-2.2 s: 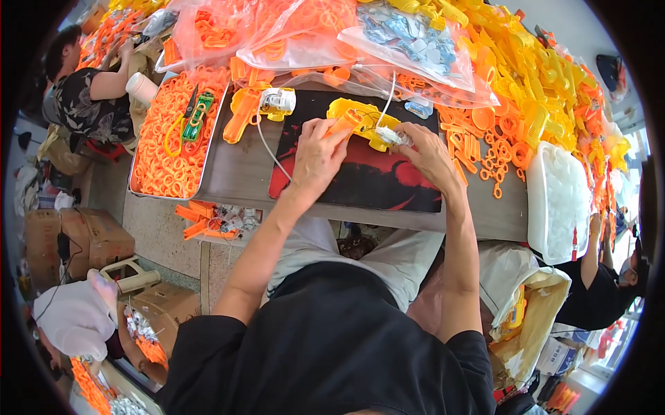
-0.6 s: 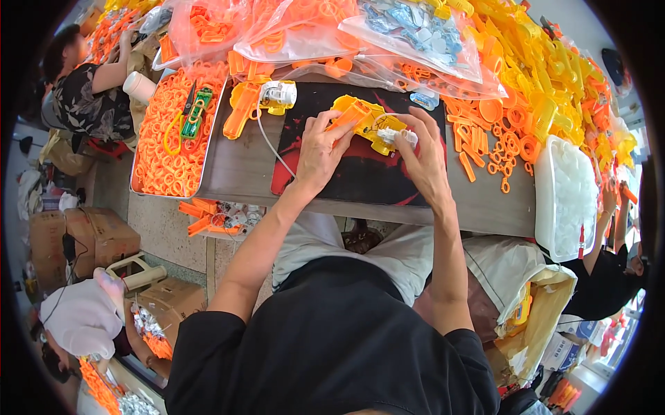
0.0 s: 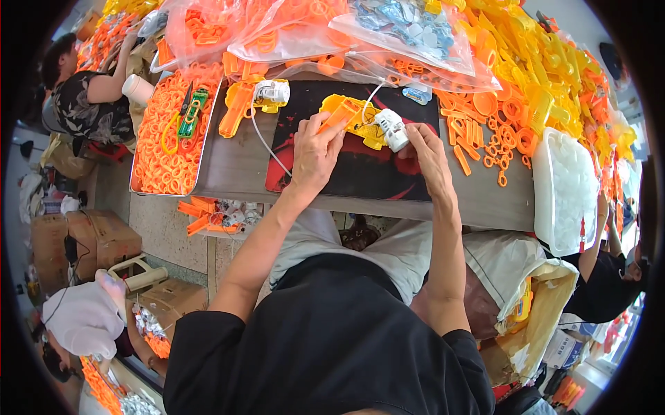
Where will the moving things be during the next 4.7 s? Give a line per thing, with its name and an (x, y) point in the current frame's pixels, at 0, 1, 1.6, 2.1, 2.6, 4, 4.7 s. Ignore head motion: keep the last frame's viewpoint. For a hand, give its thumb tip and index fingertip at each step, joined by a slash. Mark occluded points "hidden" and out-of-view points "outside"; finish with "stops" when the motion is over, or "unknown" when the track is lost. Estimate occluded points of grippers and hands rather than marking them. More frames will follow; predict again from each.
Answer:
white motor unit with tube: (392, 129) (386, 123) (383, 115) (334, 100) (336, 104) (365, 106) (371, 108)
left hand: (342, 134)/(345, 121) (363, 117)/(361, 112) (354, 123)/(365, 94) (346, 113)/(345, 87) (341, 112)/(345, 86) (353, 117)/(371, 94) (357, 119)/(370, 96)
right hand: (403, 129)/(399, 134) (383, 135)/(393, 126) (375, 127)/(393, 114) (354, 139)/(348, 129) (343, 142)/(342, 127) (362, 136)/(385, 91) (355, 136)/(385, 88)

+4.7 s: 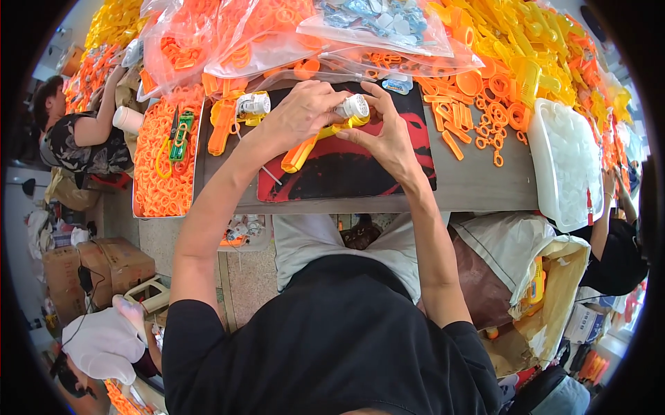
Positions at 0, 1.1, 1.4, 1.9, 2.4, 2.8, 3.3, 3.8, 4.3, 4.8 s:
yellow toy gun shell with orange grip: (332, 127) (332, 123) (340, 136) (346, 139) (350, 143) (329, 118) (327, 120) (349, 127) (335, 130) (328, 133)
white motor unit with tube: (352, 107) (355, 129) (359, 130) (360, 133) (356, 131) (352, 124) (351, 125) (361, 127) (358, 127) (354, 129)
orange ring trigger: (498, 158) (498, 158) (498, 158) (498, 158) (498, 158) (498, 158) (498, 158) (498, 158) (498, 162) (354, 164)
left hand: (341, 120)/(350, 95) (339, 132)/(335, 125) (344, 125)/(348, 118) (349, 128)/(349, 122) (347, 127)/(350, 121) (342, 135)/(344, 121) (337, 144)/(345, 129) (336, 138)/(352, 121) (328, 135)/(332, 115) (322, 145)/(319, 135)
right hand: (340, 137)/(364, 85) (360, 142)/(368, 117) (358, 141)/(363, 118) (361, 143)/(362, 124) (363, 143)/(360, 124) (361, 143)/(358, 125) (356, 139)/(359, 126) (367, 144)/(370, 122) (494, 167)/(497, 165) (357, 177)/(361, 170)

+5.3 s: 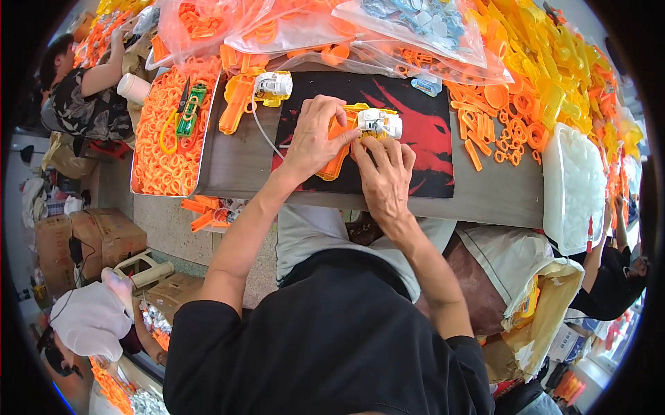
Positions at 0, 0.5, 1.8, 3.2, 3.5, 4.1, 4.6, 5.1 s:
yellow toy gun shell with orange grip: (347, 122) (348, 122) (257, 133) (231, 134) (230, 129) (235, 131) stops
white motor unit with tube: (378, 123) (377, 119) (277, 130) (255, 121) (253, 116) (257, 111) stops
white motor unit with tube: hidden hidden hidden hidden hidden hidden (214, 208) (229, 215)
left hand: (355, 132)/(342, 117) (352, 131)/(343, 109) (273, 168)/(261, 122) (241, 167)/(231, 149) (246, 165)/(231, 144) (254, 226)/(252, 217) (218, 211)/(206, 205) (224, 226)/(202, 197)
right hand: (362, 158)/(360, 141) (361, 163)/(357, 145) (376, 148)/(371, 134) (506, 28)/(510, 28) (529, 28)/(528, 28) (361, 154)/(359, 137) (378, 147)/(375, 137) (287, 218)/(276, 197)

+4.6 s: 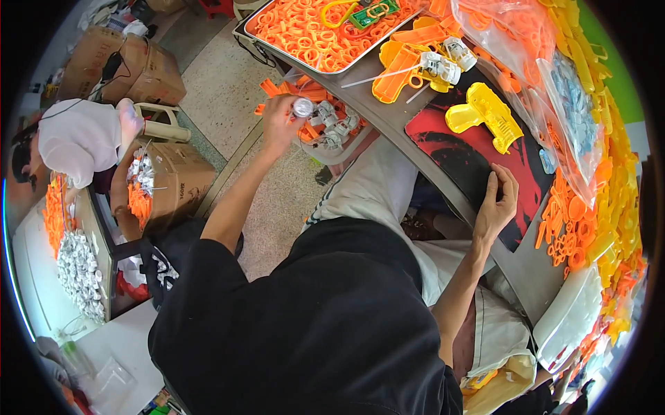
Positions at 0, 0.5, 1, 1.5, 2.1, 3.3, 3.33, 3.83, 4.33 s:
yellow toy gun shell: (486, 114) (486, 114) (486, 114) (486, 114) (486, 114) (495, 126) (495, 126) (484, 131) (497, 129)
white motor unit with tube: (302, 108) (371, 122) (497, 129) (505, 135) (538, 228) (494, 182) (495, 182) (489, 180) (486, 162)
orange battery holder grip: hidden (389, 182) (479, 213) (483, 190) (527, 232) (545, 220) (545, 220) (545, 220) (540, 209)
left hand: (303, 114)/(298, 100) (358, 127)/(354, 86) (506, 140)/(500, 107) (518, 124)/(506, 120) (513, 182)/(514, 180) (492, 121)/(501, 112) (492, 121)/(502, 112) (484, 134)/(493, 122) (497, 138)/(492, 133)
right hand: (495, 173)/(496, 165) (423, 168)/(416, 143) (487, 180)/(481, 159) (500, 173)/(512, 168) (575, 221)/(567, 208) (504, 151)/(506, 153) (505, 150)/(507, 152) (496, 153)/(497, 156) (501, 224)/(521, 222)

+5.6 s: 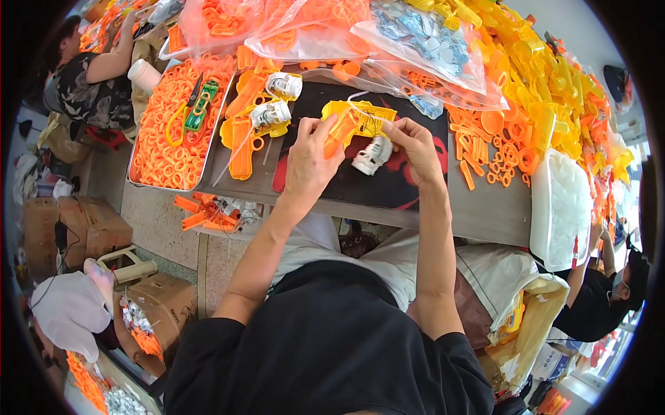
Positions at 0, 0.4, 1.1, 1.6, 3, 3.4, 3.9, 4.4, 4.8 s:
yellow toy gun shell: (362, 118) (364, 126) (367, 128) (369, 129) (370, 126) (378, 134) (383, 145) (379, 143) (378, 142)
white motor unit with tube: (372, 156) (387, 162) hidden hidden hidden (398, 142) (400, 135) (373, 121) (378, 123)
orange battery holder grip: (341, 133) (345, 140) (354, 137) (351, 135) hidden (365, 126) (355, 142) (345, 157) (345, 156)
left hand: (337, 147)/(334, 116) (341, 157)/(337, 129) (349, 148)/(343, 126) (350, 150)/(346, 124) (362, 127)/(368, 120) (372, 141)/(370, 121) (381, 141)/(392, 115) (373, 136)/(379, 107) (370, 137)/(379, 110)
right hand: (384, 128)/(385, 133) (396, 126)/(392, 128) (381, 131)/(377, 118) (376, 129)/(371, 115) (375, 138)/(376, 127) (400, 162)/(395, 144) (414, 114)/(403, 132) (415, 136)/(413, 128) (380, 188)/(386, 164)

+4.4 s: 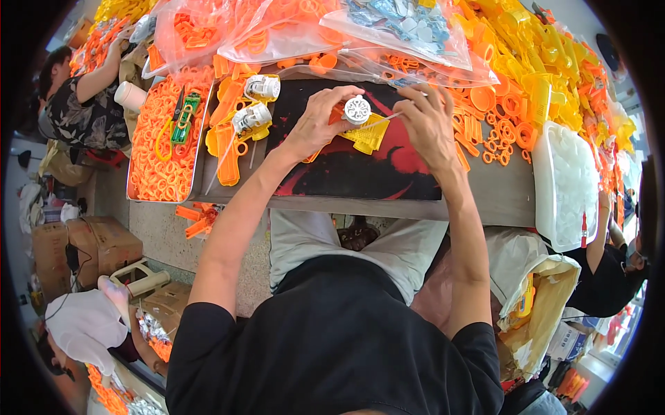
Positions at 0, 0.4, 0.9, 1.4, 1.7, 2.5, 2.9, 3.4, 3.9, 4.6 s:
white motor unit with tube: (356, 110) (361, 112) (360, 102) (368, 103) (369, 107) (367, 119) (380, 115) stops
orange battery holder grip: (315, 154) (315, 149) (315, 143) (317, 139) (315, 141) hidden hidden (345, 152) (349, 149) (341, 150)
orange ring trigger: hidden hidden hidden hidden hidden hidden (488, 156) (365, 141) hidden hidden
left hand: (356, 126)/(359, 95) (353, 128)/(358, 98) (351, 114)/(359, 86) (352, 113)/(370, 93) (349, 110)/(371, 96) (348, 125)/(369, 101) (364, 119)/(368, 97) (355, 120)/(358, 104) (356, 120)/(360, 104) (362, 124)/(357, 108)
right hand: (399, 120)/(396, 112) (367, 178)/(371, 153) (357, 142)/(383, 91) (359, 138)/(382, 87) (359, 137)/(383, 88) (354, 145)/(377, 99) (485, 152)/(491, 155) (368, 154)/(373, 145) (366, 154)/(362, 137) (369, 153)/(360, 138)

